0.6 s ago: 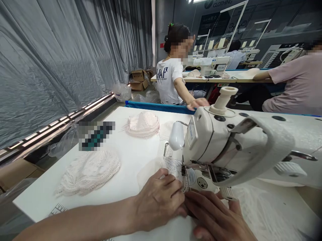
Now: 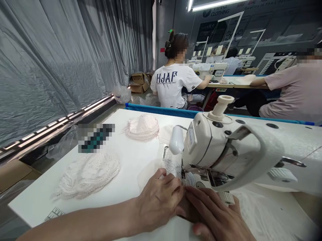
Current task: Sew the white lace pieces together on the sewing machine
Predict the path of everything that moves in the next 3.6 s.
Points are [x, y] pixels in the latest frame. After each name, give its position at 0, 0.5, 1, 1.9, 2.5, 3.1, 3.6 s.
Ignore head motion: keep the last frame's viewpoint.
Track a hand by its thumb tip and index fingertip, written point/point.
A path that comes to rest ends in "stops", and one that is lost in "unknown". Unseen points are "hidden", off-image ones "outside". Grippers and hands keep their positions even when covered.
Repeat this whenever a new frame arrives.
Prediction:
white lace cup piece with mesh lining: [164, 169] [163, 167] [164, 162] outside outside [149, 239] outside
left hand: [189, 208]/[183, 192] [184, 204]/[183, 192] [184, 200]/[180, 182] [166, 206]/[161, 206] outside [167, 215]/[164, 201] [165, 216]/[162, 214]
right hand: [189, 223]/[186, 194] [190, 225]/[187, 193] [189, 223]/[188, 195] [170, 219]/[175, 231] outside [176, 216]/[179, 201] [177, 220]/[178, 223]

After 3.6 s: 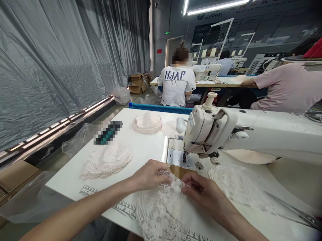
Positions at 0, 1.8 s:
white lace cup piece with mesh lining: [162, 209] [159, 164]
left hand: [175, 182]/[172, 182] [183, 173]/[181, 173]

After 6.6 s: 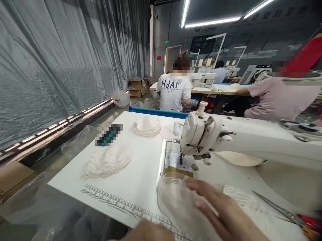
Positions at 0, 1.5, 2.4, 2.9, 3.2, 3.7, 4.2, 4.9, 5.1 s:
white lace cup piece with mesh lining: [179, 202] [173, 207] [178, 206] [177, 204] [181, 193] [177, 181] [178, 169] [183, 161] [184, 162]
right hand: [196, 199]/[188, 184] [183, 188]/[187, 197] [180, 179]/[185, 191] [185, 186]/[192, 200] [194, 176]/[195, 185] [185, 188]/[182, 176] [188, 171]/[185, 162] [192, 174]/[189, 170] [199, 170]/[191, 169]

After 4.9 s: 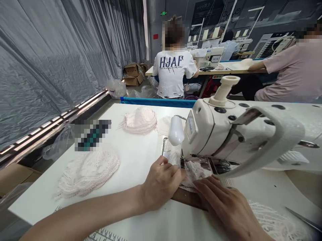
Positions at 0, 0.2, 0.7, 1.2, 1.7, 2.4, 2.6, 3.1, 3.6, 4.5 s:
white lace cup piece with mesh lining: [185, 171] [186, 171] [186, 172] [184, 174] [184, 174] [183, 174] [183, 174] [182, 169] [178, 162] [177, 161]
left hand: [182, 173]/[183, 176] [184, 174]/[186, 175] [184, 179]/[182, 183] [178, 181]/[183, 187] [174, 178]/[182, 185] [177, 180]/[181, 186] [179, 181]/[182, 185] [183, 186]/[186, 185] [181, 174]/[183, 171] [177, 174]/[180, 178]
right hand: [200, 193]/[194, 183] [209, 186]/[197, 183] [202, 187]/[192, 185] [211, 200]/[192, 194] [207, 196]/[189, 192] [209, 198]/[189, 192] [210, 198]/[189, 192] [196, 200]/[189, 188] [192, 193]/[188, 171] [196, 203]/[189, 185]

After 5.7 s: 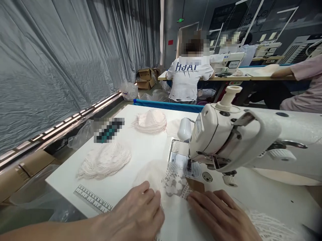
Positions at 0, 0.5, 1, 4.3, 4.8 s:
white lace cup piece with mesh lining: [165, 184] [167, 196] [167, 196] [169, 154] [168, 149]
left hand: [162, 210]/[160, 209] [187, 183]/[193, 177] [177, 172]/[186, 169] [183, 171]/[185, 177] [181, 164]/[185, 166]
right hand: [205, 223]/[188, 201] [211, 217]/[194, 207] [211, 207]/[194, 198] unknown

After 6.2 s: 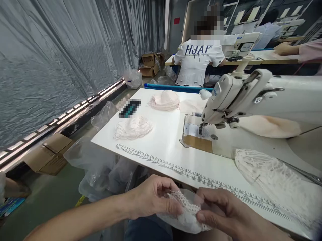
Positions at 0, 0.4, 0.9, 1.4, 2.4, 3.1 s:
white lace cup piece with mesh lining: [182, 212] [182, 232] [189, 238] [190, 229] [186, 224] [188, 230]
left hand: [188, 210]/[181, 203] [190, 221]/[178, 223] [192, 231]/[183, 225] [197, 225]/[180, 223] [189, 225]/[186, 222] [193, 230]/[188, 226]
right hand: [195, 214]/[203, 221] outside [199, 238]/outside outside [191, 225]/[194, 226] [191, 220]/[195, 228]

